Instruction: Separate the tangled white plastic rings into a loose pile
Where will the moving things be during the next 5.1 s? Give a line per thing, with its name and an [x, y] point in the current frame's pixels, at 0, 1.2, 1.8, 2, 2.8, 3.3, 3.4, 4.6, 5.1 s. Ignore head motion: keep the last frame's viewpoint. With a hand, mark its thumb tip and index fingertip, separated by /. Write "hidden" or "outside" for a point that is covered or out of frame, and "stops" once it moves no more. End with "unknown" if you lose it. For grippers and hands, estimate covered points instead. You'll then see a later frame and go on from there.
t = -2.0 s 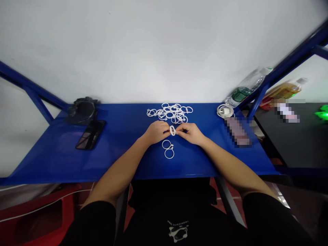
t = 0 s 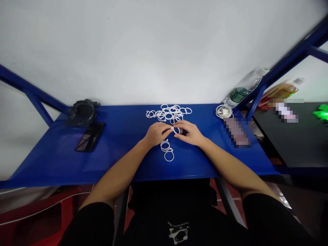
white plastic ring: [176, 131] [175, 137] [174, 150] stops
white plastic ring: [188, 111] [187, 111] [181, 124] [173, 131] [173, 131] [174, 140] stops
white plastic ring: hidden hidden hidden hidden hidden [181, 120] [181, 120] [176, 130] [178, 134]
left hand: [172, 130]/[172, 129] [172, 134]/[172, 135] [173, 132]/[174, 129] [173, 131]/[173, 128] [171, 129]/[171, 129] [170, 131]/[171, 126] [171, 131]/[171, 126] [174, 131]/[174, 132] [174, 135]/[174, 136]
right hand: [175, 135]/[172, 128] [189, 117]/[186, 112] [182, 121]/[180, 120] [174, 131]/[171, 130] [174, 135]/[173, 134] [183, 122]/[182, 116] [183, 122]/[182, 117] [175, 132]/[177, 135] [180, 125]/[177, 122]

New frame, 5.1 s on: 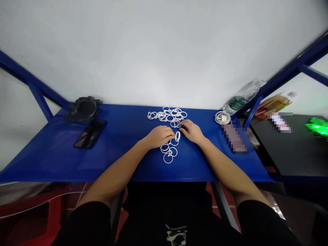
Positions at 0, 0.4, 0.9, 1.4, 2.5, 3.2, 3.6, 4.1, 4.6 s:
white plastic ring: [178, 136] [182, 147] stops
white plastic ring: [177, 124] [176, 124] [176, 126] [177, 125] [175, 133] [174, 142] [176, 144] stops
white plastic ring: hidden hidden hidden hidden hidden [178, 117] [177, 119] [178, 124] [175, 129]
left hand: [175, 137]/[174, 138] [174, 136]/[174, 135] [172, 136]/[175, 131] [171, 131]/[171, 126] [175, 131]/[176, 133] [176, 137]/[176, 138] [176, 136]/[171, 138] [173, 132]/[173, 130] [174, 132]/[174, 133]
right hand: [180, 128]/[177, 124] [179, 129]/[177, 125] [177, 132]/[175, 127] [179, 129]/[177, 129] [177, 133]/[176, 134] [181, 127]/[179, 118] [182, 127]/[177, 121] [180, 127]/[176, 125] [176, 132]/[173, 133]

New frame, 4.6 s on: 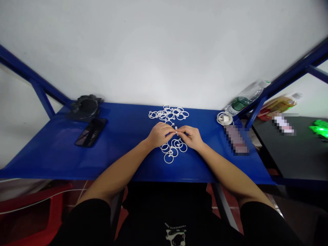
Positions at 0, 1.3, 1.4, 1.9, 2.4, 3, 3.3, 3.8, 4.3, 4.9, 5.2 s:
white plastic ring: [176, 129] [182, 137] [182, 137] [182, 137] [182, 137] [182, 137] hidden hidden hidden hidden hidden
white plastic ring: [169, 124] [175, 128] [174, 129] [176, 131] [182, 125] [173, 129] [170, 136] hidden hidden hidden hidden
white plastic ring: hidden hidden hidden [155, 114] [155, 115] [158, 117] [171, 123] [175, 129] stops
left hand: [175, 132]/[175, 133] [175, 132]/[175, 126] [174, 130]/[174, 127] [176, 131]/[175, 131] [158, 118]/[157, 115] [160, 117]/[159, 117] [171, 127]/[171, 127] [175, 133]/[176, 130] [174, 130]/[173, 127] [173, 128]/[174, 128] [174, 130]/[175, 130]
right hand: [177, 133]/[175, 133] [181, 128]/[179, 128] [179, 131]/[177, 130] [177, 131]/[176, 131] [186, 125]/[183, 125] [179, 131]/[176, 129] [174, 141]/[170, 138] [177, 136]/[174, 134] [178, 133]/[176, 130] [178, 131]/[178, 127] [176, 134]/[175, 128]

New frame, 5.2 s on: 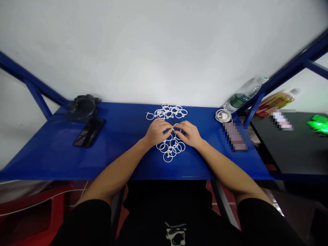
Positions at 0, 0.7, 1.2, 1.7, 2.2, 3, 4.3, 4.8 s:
white plastic ring: [175, 127] [175, 131] [173, 135] hidden hidden hidden hidden hidden
white plastic ring: [183, 112] [183, 113] [180, 118] [173, 126] [175, 131] [174, 129] [174, 135] hidden
white plastic ring: hidden hidden hidden [177, 117] [177, 117] [177, 117] [179, 120] [174, 129]
left hand: [173, 128]/[174, 128] [173, 131]/[172, 132] [167, 124]/[167, 126] [170, 127]/[173, 124] [173, 131]/[174, 131] [169, 126]/[169, 128] [170, 128]/[168, 130] [173, 129]/[174, 128]
right hand: [175, 132]/[173, 127] [186, 120]/[185, 113] [186, 122]/[184, 116] [176, 131]/[173, 124] [176, 133]/[172, 131] [182, 124]/[177, 121] [179, 124]/[178, 123] [176, 130]/[172, 128]

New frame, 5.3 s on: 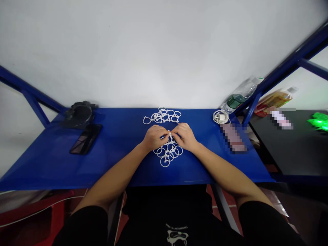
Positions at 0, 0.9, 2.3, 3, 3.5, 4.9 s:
white plastic ring: [174, 118] [179, 120] [179, 119] [171, 130] [172, 132] [171, 139]
white plastic ring: [177, 114] [177, 114] [182, 117] [184, 120] [184, 120] [179, 127]
right hand: [171, 134]/[169, 134] [181, 126]/[178, 122] [182, 122]/[181, 123] [172, 133]/[171, 133] [173, 133]/[170, 133] [180, 125]/[176, 124]

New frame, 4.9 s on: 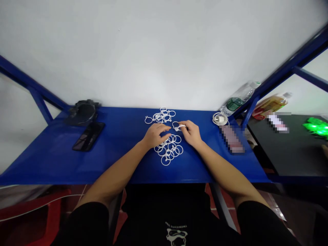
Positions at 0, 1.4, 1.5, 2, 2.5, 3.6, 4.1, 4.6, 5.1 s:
white plastic ring: [180, 127] [173, 133] [173, 133] [173, 134] [168, 138] hidden hidden hidden hidden
white plastic ring: [176, 124] [176, 124] [176, 124] [176, 124] [175, 125] [173, 130] [173, 135] stops
left hand: [171, 134]/[171, 129] [171, 134]/[173, 133] [171, 134]/[173, 132] [171, 134]/[172, 134] [165, 130]/[168, 129] [169, 133]/[170, 131] [169, 134]/[170, 131] [170, 133]/[172, 134] [169, 135]/[169, 138]
right hand: [181, 125]/[177, 124] [174, 134]/[172, 132] [174, 134]/[172, 133] [174, 134]/[175, 135] [179, 127]/[176, 124] [179, 131]/[173, 129] [177, 132]/[174, 132] [172, 135]/[170, 134] [173, 135]/[172, 136]

